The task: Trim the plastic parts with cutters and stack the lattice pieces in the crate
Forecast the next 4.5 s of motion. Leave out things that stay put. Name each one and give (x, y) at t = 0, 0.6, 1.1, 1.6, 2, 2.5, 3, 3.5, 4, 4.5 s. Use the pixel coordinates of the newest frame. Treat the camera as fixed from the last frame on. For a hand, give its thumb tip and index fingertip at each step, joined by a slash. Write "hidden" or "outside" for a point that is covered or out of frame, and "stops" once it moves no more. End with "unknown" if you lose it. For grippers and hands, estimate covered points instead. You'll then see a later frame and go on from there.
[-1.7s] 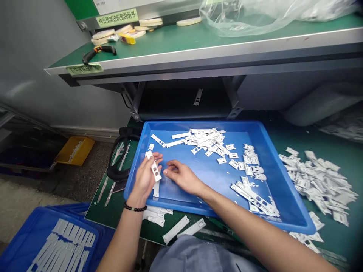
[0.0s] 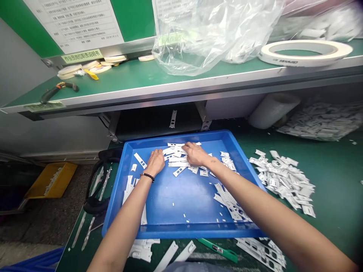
bunch of mixed white plastic strips: (177, 156) (186, 174) (184, 176) (181, 173) (180, 174) (175, 176) (178, 172) (177, 171) (180, 162) (175, 160)
handful of small white plastic clips: (227, 162) (227, 162) (227, 162) (227, 162) (227, 162) (227, 162) (227, 162) (227, 162) (225, 164) (214, 168)
bunch of plain white strips: (132, 193) (132, 193) (132, 193) (132, 193) (137, 199) (146, 193) stops
left hand: (163, 156)/(163, 152) (180, 163)/(179, 158) (186, 169)/(181, 164) (169, 166)/(167, 169) (132, 197)/(128, 186) (158, 182)/(152, 173) (182, 179)/(169, 167) (183, 178)/(171, 169) (197, 184)/(193, 168) (218, 165)/(214, 151)
right hand: (189, 156)/(182, 148) (196, 161)/(189, 161) (193, 164)/(190, 167) (190, 167)/(186, 167) (187, 171)/(183, 173) (186, 170)/(180, 169) (206, 180)/(201, 177) (204, 183)/(200, 180) (235, 175)/(222, 165) (237, 180)/(216, 158)

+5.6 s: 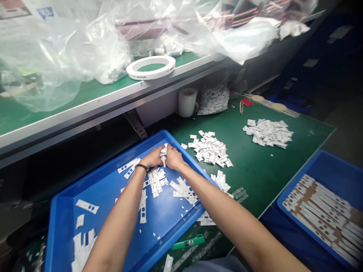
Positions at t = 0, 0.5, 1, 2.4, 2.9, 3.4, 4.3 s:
bunch of mixed white plastic strips: (133, 179) (133, 179) (133, 179) (138, 188) stops
handful of small white plastic clips: (164, 153) (188, 139) hidden hidden hidden hidden hidden
plain white plastic strip: hidden hidden hidden (155, 179) (155, 187) (156, 186) (157, 184)
left hand: (163, 164)/(166, 149) (189, 146)/(191, 141) (160, 155)/(161, 151) (136, 173)/(137, 170) (119, 174)/(120, 177) (124, 164)/(125, 169) (137, 170)/(137, 172)
right hand: (167, 161)/(169, 146) (190, 143)/(187, 135) unknown

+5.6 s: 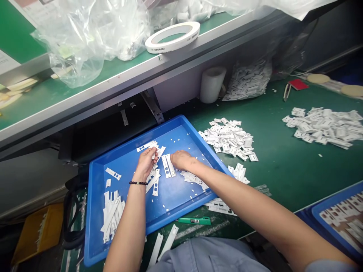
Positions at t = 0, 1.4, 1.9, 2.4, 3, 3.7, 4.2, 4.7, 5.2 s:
bunch of mixed white plastic strips: (154, 166) (151, 165) (151, 168) (151, 172) (149, 174) (150, 174) (150, 177) (149, 183) (149, 183)
small white plastic clip: hidden (185, 143) (185, 143) (173, 138) (197, 118) (207, 111) stops
left hand: (158, 147)/(157, 150) (151, 149)/(151, 150) (146, 164)/(142, 162) (154, 158)/(149, 152) (149, 161)/(146, 159) (153, 165)/(146, 157) (147, 164)/(145, 160) (147, 166)/(146, 169) (196, 197)/(193, 195)
right hand: (177, 164)/(174, 162) (191, 137)/(190, 135) (160, 164)/(163, 160) (169, 140)/(174, 138) (192, 128)/(195, 123) (150, 145)/(146, 144) (156, 151)/(155, 147) (162, 157)/(164, 153) (207, 178)/(206, 176)

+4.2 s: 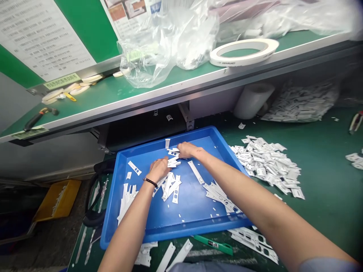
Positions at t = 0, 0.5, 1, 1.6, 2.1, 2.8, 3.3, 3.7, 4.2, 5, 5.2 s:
white strip with square holes: (134, 168) (134, 168) (134, 168) (134, 168) (134, 168) (134, 168) (134, 168) (134, 168) (136, 168) (185, 153) (220, 164)
plain white plastic strip: (196, 172) (196, 172) (196, 172) (196, 172) (192, 172) (197, 169) (146, 199) hidden hidden hidden hidden
left hand: (171, 168)/(169, 162) (176, 170)/(173, 173) (231, 220)/(223, 216) (148, 183)/(147, 178) (155, 187)/(154, 186) (182, 193)/(178, 188) (127, 198)/(130, 194) (141, 181)/(138, 176) (130, 173)/(131, 169) (184, 154)/(183, 151) (224, 173)/(218, 165)
right hand: (181, 156)/(180, 152) (189, 164)/(190, 160) (241, 201)/(238, 198) (208, 189)/(205, 177) (195, 179)/(194, 176) (192, 180)/(197, 181) (146, 199)/(150, 199) (154, 177)/(151, 178) (142, 176)/(144, 177) (185, 179)/(186, 177) (193, 200)/(190, 200)

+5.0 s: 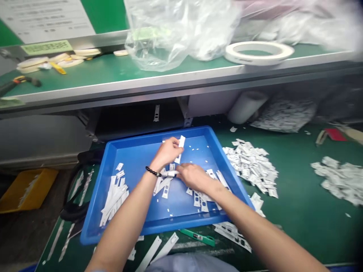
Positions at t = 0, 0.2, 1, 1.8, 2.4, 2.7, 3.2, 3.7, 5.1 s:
white strip with square holes: (180, 149) (213, 162) hidden hidden hidden hidden hidden hidden hidden
plain white plastic strip: (172, 142) (172, 142) (172, 142) (172, 142) (172, 142) (172, 142) (171, 144) (169, 165) (218, 156)
white strip with square holes: (157, 113) (157, 113) (157, 113) (157, 113) (157, 113) (157, 113) (157, 113) (157, 113) (153, 144)
left hand: (181, 149)/(180, 146) (217, 171)/(212, 163) (167, 181)/(161, 175) (156, 185)/(156, 183) (132, 194)/(133, 180) (157, 190)/(161, 167) (170, 173)/(166, 165) (157, 163)/(154, 162) (156, 149)/(156, 144)
right hand: (180, 174)/(180, 172) (186, 195)/(182, 194) (193, 170)/(192, 171) (178, 171)/(175, 169) (154, 195)/(154, 196) (174, 198)/(175, 202) (176, 144)/(172, 143) (171, 172)/(171, 163) (230, 162)/(223, 159)

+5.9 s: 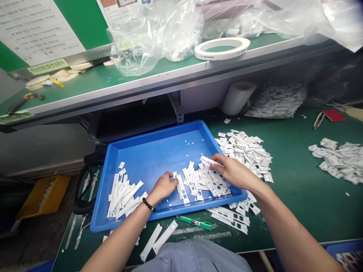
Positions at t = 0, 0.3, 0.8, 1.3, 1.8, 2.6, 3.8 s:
plain white plastic strip: (210, 161) (208, 167) (205, 177) (199, 184) hidden hidden hidden
bunch of plain white strips: (125, 196) (125, 196) (125, 196) (125, 196) (124, 199) (118, 202) (120, 202)
small white plastic clip: (121, 165) (121, 165) (121, 165) (121, 165) (121, 165) hidden (130, 162)
left hand: (176, 178)/(175, 176) (194, 186)/(194, 179) (191, 178)/(191, 180) (187, 169)/(194, 163) (108, 182)/(115, 174) unknown
right hand: (214, 164)/(211, 165) (218, 174)/(209, 172) (215, 178)/(211, 180) (205, 183)/(204, 183) (131, 204)/(124, 205) (125, 200)/(125, 195) (195, 186)/(192, 179)

